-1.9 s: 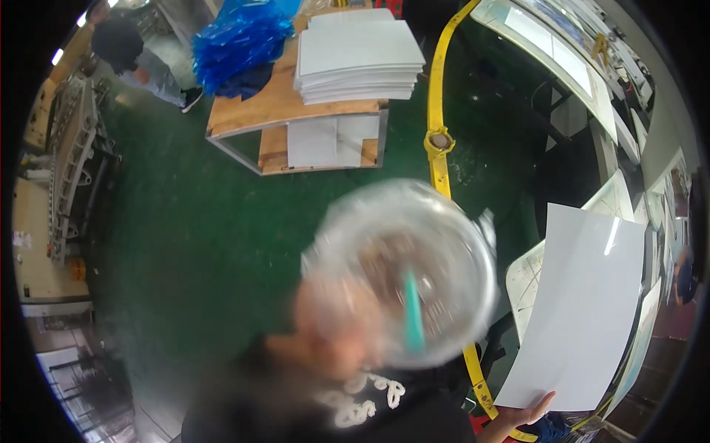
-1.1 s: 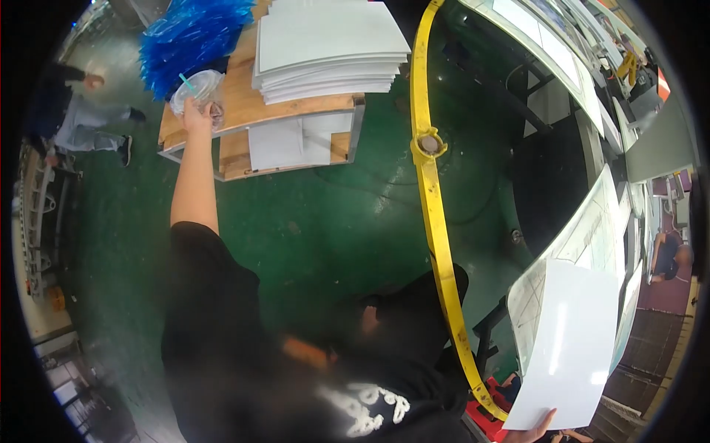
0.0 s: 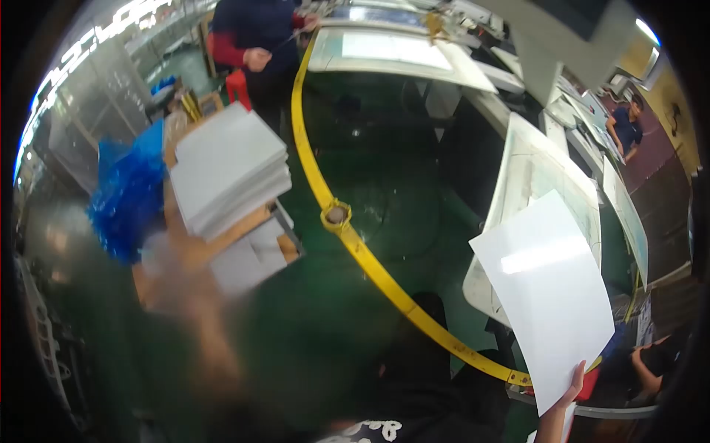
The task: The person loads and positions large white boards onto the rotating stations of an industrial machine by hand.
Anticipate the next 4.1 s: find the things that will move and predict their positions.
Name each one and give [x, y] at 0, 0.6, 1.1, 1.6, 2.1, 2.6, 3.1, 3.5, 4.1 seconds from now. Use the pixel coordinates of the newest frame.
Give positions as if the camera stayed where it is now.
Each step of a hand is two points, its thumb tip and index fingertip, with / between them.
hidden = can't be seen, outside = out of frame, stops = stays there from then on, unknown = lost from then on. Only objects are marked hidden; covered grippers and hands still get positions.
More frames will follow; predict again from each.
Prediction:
glossy white board: [546, 293] [595, 305] [637, 323] [649, 374] hidden hidden hidden hidden hidden
left hand: [183, 286]/[188, 282] [371, 347]/[370, 355] [461, 362]/[443, 363] [446, 354]/[436, 358] [448, 355]/[437, 358] [450, 357]/[440, 357] stops
right hand: [587, 360]/[570, 344] [601, 381]/[592, 362] [603, 389]/[603, 377] [597, 427]/[605, 409] unknown

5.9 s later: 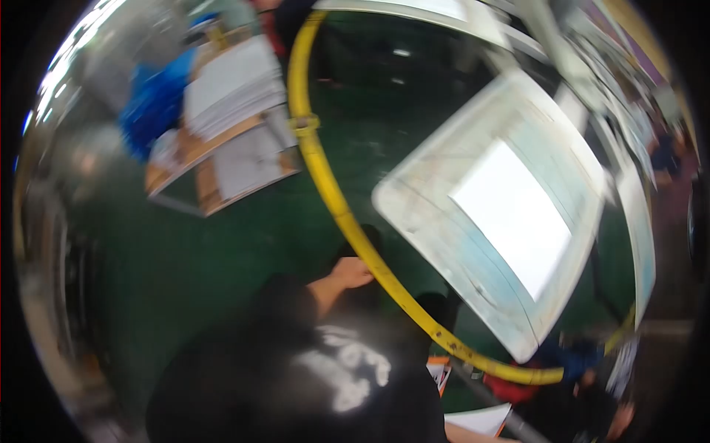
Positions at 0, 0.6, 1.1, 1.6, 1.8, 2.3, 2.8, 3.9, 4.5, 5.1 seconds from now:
left hand: [369, 274]/[368, 272] [368, 273]/[360, 272] [370, 273]/[357, 277] [339, 241]/[332, 246] [292, 151]/[292, 151] [72, 109]/[156, 49] [404, 237]/[439, 220] [375, 309]/[393, 273] [385, 319]/[393, 275] [389, 315]/[392, 275]

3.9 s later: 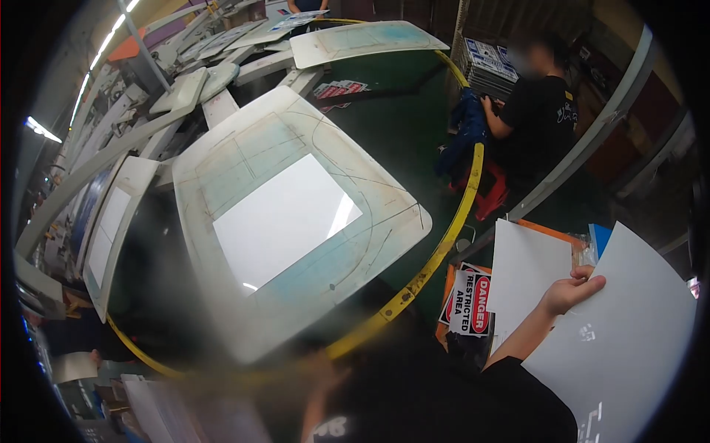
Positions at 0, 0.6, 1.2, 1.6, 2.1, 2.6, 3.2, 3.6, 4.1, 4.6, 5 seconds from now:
glossy white board: [621, 338] [616, 316] [611, 318] [606, 312] [605, 311] [616, 322] [611, 320] [610, 323] [611, 319] [613, 313] [616, 315]
right hand: [602, 275]/[578, 281] [592, 262]/[569, 274] [585, 259]/[561, 272] [579, 255]/[555, 266] [576, 253]/[550, 264] [596, 265]/[572, 275] [592, 262]/[567, 270] [590, 263]/[565, 267] [591, 262]/[570, 262] [595, 259]/[575, 260] [598, 270]/[579, 270]

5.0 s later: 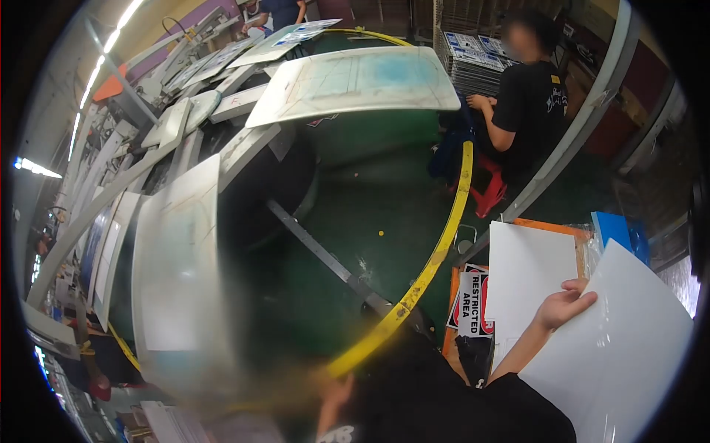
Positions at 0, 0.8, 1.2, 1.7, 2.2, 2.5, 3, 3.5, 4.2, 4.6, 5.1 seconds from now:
glossy white board: [612, 346] [297, 319] [268, 309] [247, 270] [241, 270] [240, 269] [241, 271] [241, 270] [250, 267] [259, 270] [259, 270]
left hand: [350, 375]/[327, 366] [206, 355]/[204, 339] [237, 358]/[222, 342] [235, 311]/[210, 291] [235, 310]/[209, 291] [236, 310]/[209, 290] [236, 311]/[208, 291] [235, 311]/[210, 291] [233, 307]/[202, 271] [308, 392]/[293, 381] [347, 367]/[342, 354]
right hand: [593, 293]/[570, 292] [404, 330]/[406, 329] [362, 261]/[387, 269] [307, 233]/[324, 209] [289, 252]/[301, 210] [290, 251]/[300, 209] [292, 255]/[301, 215] [287, 258]/[298, 219] [298, 255]/[313, 241] [471, 326]/[488, 289] [483, 331]/[497, 316]

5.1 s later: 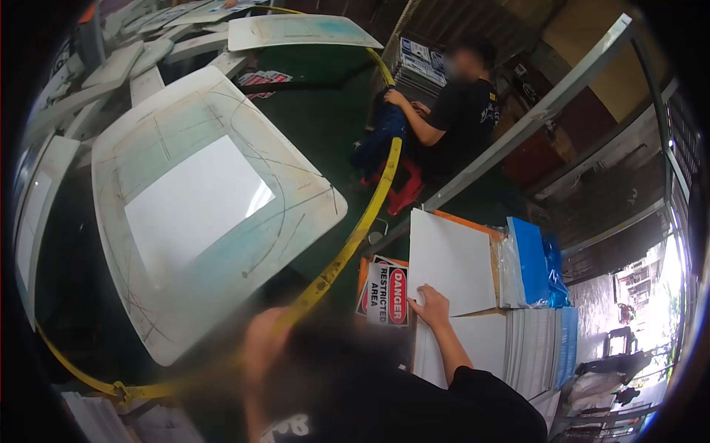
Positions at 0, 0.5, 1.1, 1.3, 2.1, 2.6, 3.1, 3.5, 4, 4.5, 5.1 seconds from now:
glossy white board: [453, 264] [453, 264] [450, 264] [445, 263] [383, 281] [329, 359] [292, 348] [299, 299] [321, 284] [226, 233] [186, 199]
left hand: [288, 327]/[283, 312] [311, 353]/[306, 338] [323, 361]/[319, 345] [332, 364]/[329, 348] [335, 348]/[322, 322] [190, 420]/[211, 411] [179, 403]/[183, 392] [219, 377]/[220, 366] [263, 364]/[251, 345] [179, 307]/[169, 295] [163, 272]/[139, 254]
right hand: [410, 302]/[422, 289] [407, 314]/[427, 286] [414, 301]/[418, 292] [436, 293]/[438, 281] [378, 376]/[394, 338] [402, 334]/[383, 300] [364, 319]/[363, 299] [379, 286]/[386, 271] [425, 265]/[434, 241] [310, 240]/[329, 193] [239, 205]/[259, 165]

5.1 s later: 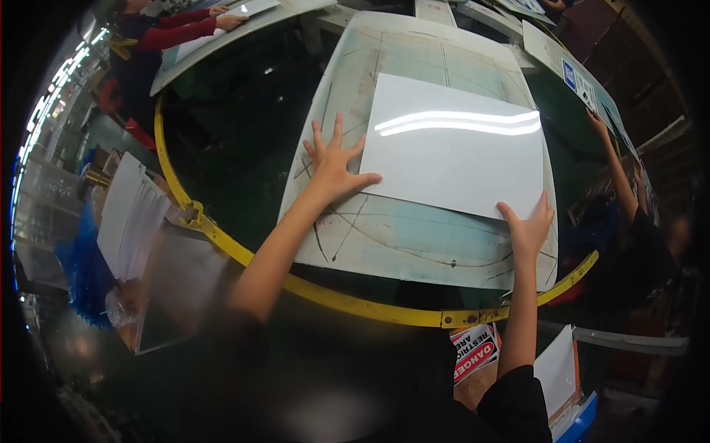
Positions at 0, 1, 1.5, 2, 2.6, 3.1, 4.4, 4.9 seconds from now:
glossy white board: [457, 146] [442, 149] [440, 151] [440, 153] [449, 158] stops
glossy white board: [557, 371] [557, 371] [557, 371] [557, 371] [557, 371] [557, 371] [614, 393] [547, 282]
left hand: [379, 184]/[365, 142] [373, 183]/[358, 147] [373, 182]/[361, 151] [374, 183]/[361, 150] [396, 258]/[416, 236] [393, 324]/[403, 319] [461, 405]/[470, 398] outside/[542, 414]
right hand: [504, 206]/[545, 192] [494, 204]/[531, 188] [493, 204]/[530, 189] [494, 204]/[527, 186] [516, 330]/[521, 322] [503, 394]/[520, 375] unknown

